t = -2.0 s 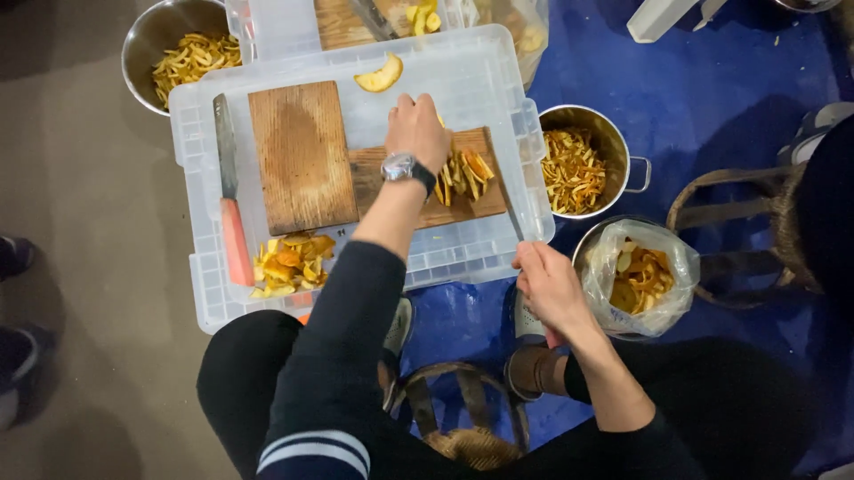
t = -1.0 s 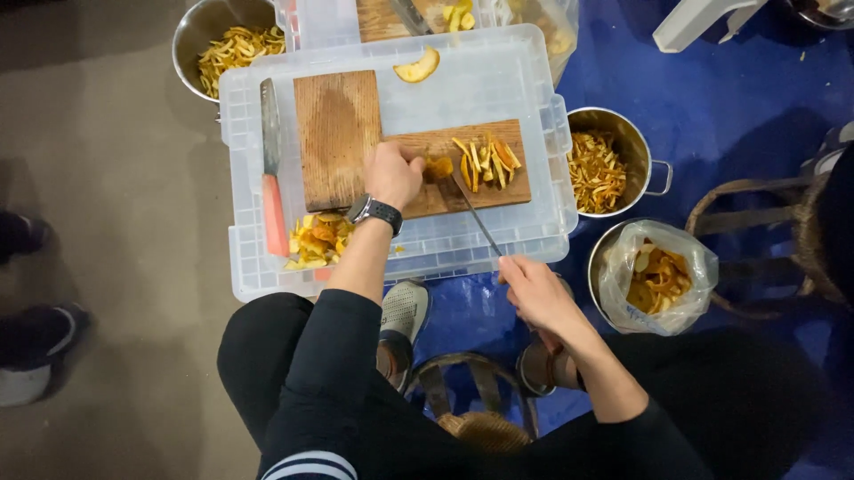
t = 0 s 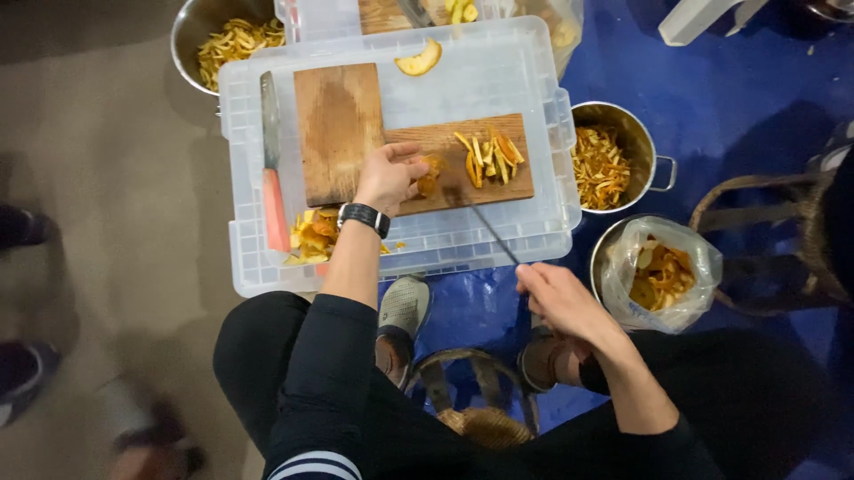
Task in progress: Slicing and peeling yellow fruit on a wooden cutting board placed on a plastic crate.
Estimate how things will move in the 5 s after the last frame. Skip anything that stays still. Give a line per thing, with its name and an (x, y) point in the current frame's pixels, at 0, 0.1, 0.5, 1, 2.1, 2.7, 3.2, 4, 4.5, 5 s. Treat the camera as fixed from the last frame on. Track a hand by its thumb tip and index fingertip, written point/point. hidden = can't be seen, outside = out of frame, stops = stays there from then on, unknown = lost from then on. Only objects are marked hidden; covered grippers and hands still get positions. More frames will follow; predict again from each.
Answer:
knife with pink handle: (514, 260) (515, 253) (482, 238) (469, 246) (480, 258) (497, 264) (477, 240) (466, 211) (475, 207) (476, 227)
small orange peel piece: (428, 173) (425, 178) (431, 176) (431, 168) (426, 170) (438, 162) stops
left hand: (426, 167)/(411, 148) (421, 177)/(405, 160) (426, 179)/(414, 178) (420, 172)/(423, 187) (424, 178)/(403, 167) (426, 169)/(416, 164) (428, 168)/(429, 171) (431, 167)/(425, 162) stops
right hand: (523, 267)/(525, 297) (521, 260)/(519, 288) (484, 245)/(481, 272) (470, 245)/(464, 269) (487, 264)/(479, 289) (488, 257)/(488, 284) (471, 243)/(478, 270) (467, 213)/(469, 244) (475, 217)/(470, 243) (481, 232)/(479, 263)

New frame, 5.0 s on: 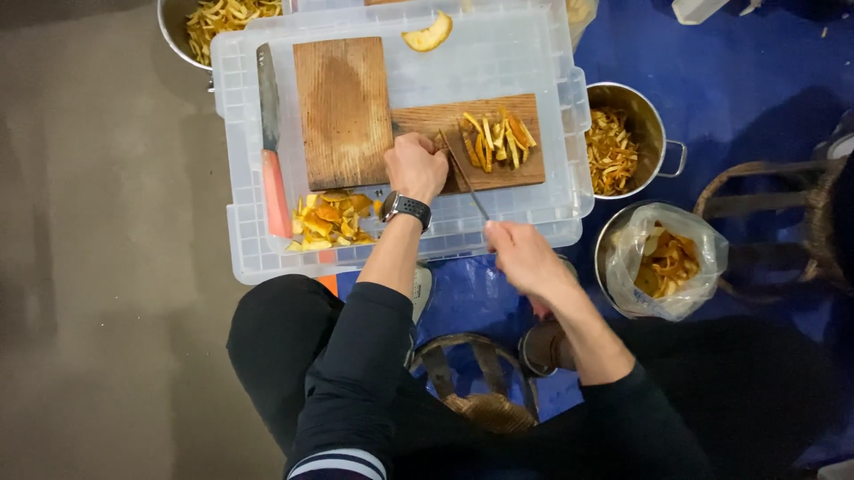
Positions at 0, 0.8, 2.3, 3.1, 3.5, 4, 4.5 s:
knife with pink handle: (487, 220) (470, 193) (477, 215) (508, 199) (503, 201) (668, 167) (679, 177)
bunch of sliced peel strips: (496, 140) (496, 140) (496, 140) (477, 124) (479, 123) (654, 78) hidden
single thin peel strip: hidden hidden hidden hidden hidden (496, 138) (531, 126)
left hand: (439, 155)/(433, 151) (438, 154)/(431, 149) (435, 154)/(434, 150) (482, 122)/(467, 127) (475, 118)/(460, 125) (651, 63)/(628, 69) (506, 94)/(494, 73)
right hand: (493, 225)/(490, 257) (472, 198)/(468, 228) (479, 222)/(477, 252) (514, 207)/(500, 234) (516, 198)/(493, 225) (673, 168)/(643, 200) (669, 178)/(673, 191)

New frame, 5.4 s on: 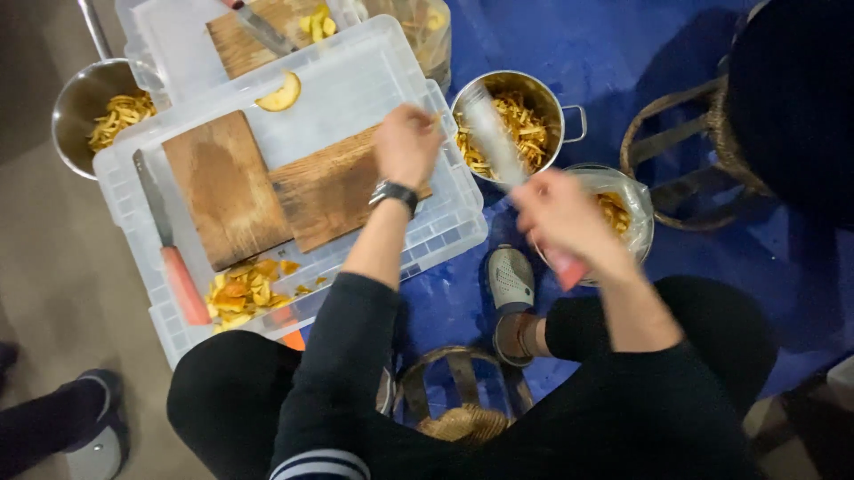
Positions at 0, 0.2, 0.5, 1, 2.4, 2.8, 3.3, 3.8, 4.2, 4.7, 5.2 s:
knife with pink handle: (515, 181) (570, 139) (525, 167) (483, 185) (412, 240) (413, 257) (415, 241) (409, 247) (409, 253) stops
yellow crescent peel wedge: (282, 95) (282, 95) (282, 95) (352, 115) (340, 174) (364, 188) (365, 190) (356, 185) stops
left hand: (434, 131)/(427, 120) (484, 98)/(480, 86) (337, 94)/(329, 74) (351, 127)/(356, 113) (329, 181)/(330, 164) (368, 185)/(359, 174) (359, 185)/(359, 188) (360, 190)/(355, 192) (361, 188)/(361, 191) (363, 189)/(364, 199) (354, 189)/(360, 189)
right hand: (521, 187)/(523, 206) (571, 154)/(570, 167) (524, 183)/(527, 176) (483, 207)/(486, 203) (420, 250)/(415, 276) (422, 262)/(416, 287) (421, 247)/(419, 272) (407, 251)/(418, 269) (411, 259)/(417, 279) (416, 257)/(418, 289) (400, 259)/(412, 280)

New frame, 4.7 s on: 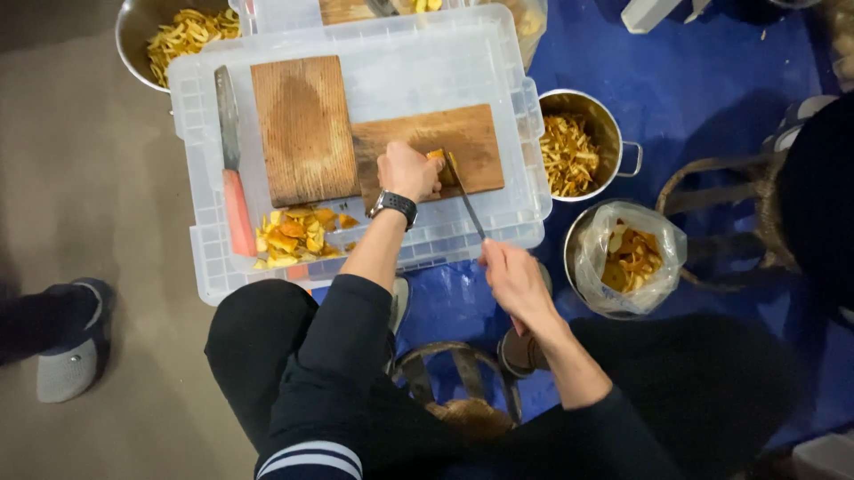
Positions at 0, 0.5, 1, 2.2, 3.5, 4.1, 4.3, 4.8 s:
knife with pink handle: (482, 236) (477, 237) (470, 223) (467, 219) (472, 221) (478, 236) (487, 233) (694, 178)
small bunch of yellow peel strips: hidden hidden hidden hidden (456, 156) (442, 142) (450, 137) (584, 108)
left hand: (435, 167)/(433, 177) (422, 165)/(427, 167) (428, 165)/(432, 172) (423, 165)/(429, 165) (443, 122)/(409, 141) (453, 153)/(432, 144) (459, 147)/(439, 135) (583, 114)/(570, 87)
right hand: (491, 242)/(481, 274) (477, 240)/(476, 265) (469, 225)/(468, 250) (464, 219)/(466, 244) (465, 226)/(477, 252) (492, 225)/(469, 250) (498, 219)/(476, 246) (711, 186)/(671, 205)

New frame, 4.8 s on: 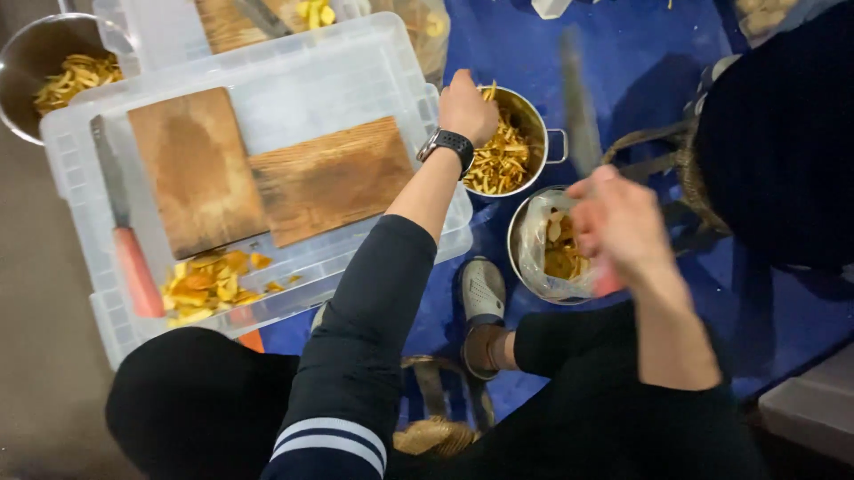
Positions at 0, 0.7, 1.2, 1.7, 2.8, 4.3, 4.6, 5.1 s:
knife with pink handle: (587, 163) (672, 180) (672, 178) (686, 169) (690, 164) (786, 146) (827, 146) outside
bunch of curly orange peels: hidden (572, 229) (572, 229) (573, 226) (580, 222) (671, 189) (734, 178) (811, 98)
left hand: (486, 104)/(468, 78) (556, 243)/(555, 234) (546, 262)/(558, 212) (549, 247)/(545, 216) (556, 240)/(552, 238) (643, 209)/(629, 192) (701, 195)/(688, 175) (743, 55)/(719, 30)
right hand: (604, 168)/(573, 193) (678, 194)/(672, 211) (674, 201)/(678, 215) (685, 195)/(697, 212) (689, 192)/(686, 198) (765, 157)/(766, 152) (802, 151)/(809, 146) outside

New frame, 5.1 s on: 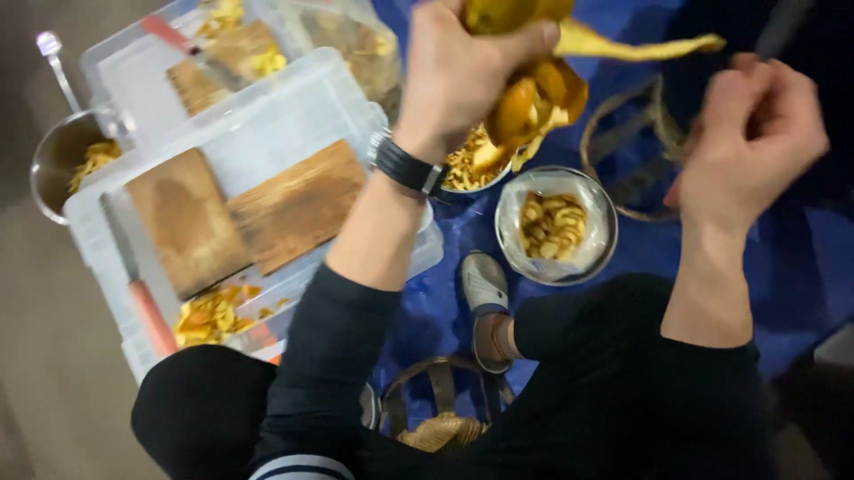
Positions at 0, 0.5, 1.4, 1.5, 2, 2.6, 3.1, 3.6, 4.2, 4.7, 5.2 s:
knife with pink handle: (754, 67) (591, 44) (383, 147) (387, 144) (382, 153) (375, 203) (393, 184) (363, 245) (348, 251) (363, 248) (349, 260)
bunch of curly orange peels: (534, 73) (148, 82) (228, 142) (208, 145) stops
long orange peel strip: hidden hidden (281, 94) (281, 94) (220, 60) (173, 150) (297, 202) (300, 216) (301, 218) (313, 192) (317, 190)
left hand: (545, 35)/(529, 16) (206, 18)/outside (245, 125)/(187, 117) (238, 127)/(201, 114) (220, 77)/(224, 76) (148, 135)/(153, 142) (292, 209)/(299, 207) (292, 222)/(282, 207) (295, 225)/(289, 207) (299, 202)/(296, 196) (299, 209)/(290, 209)
right hand: (735, 71)/(738, 64) (571, 53)/(570, 56) (387, 166)/(404, 173) (389, 164)/(404, 167) (386, 175)/(401, 178) (372, 210)/(392, 229) (398, 183)/(420, 207) (357, 251)/(365, 256) (349, 253)/(362, 274) (359, 253)/(361, 271) (350, 266)/(367, 281)

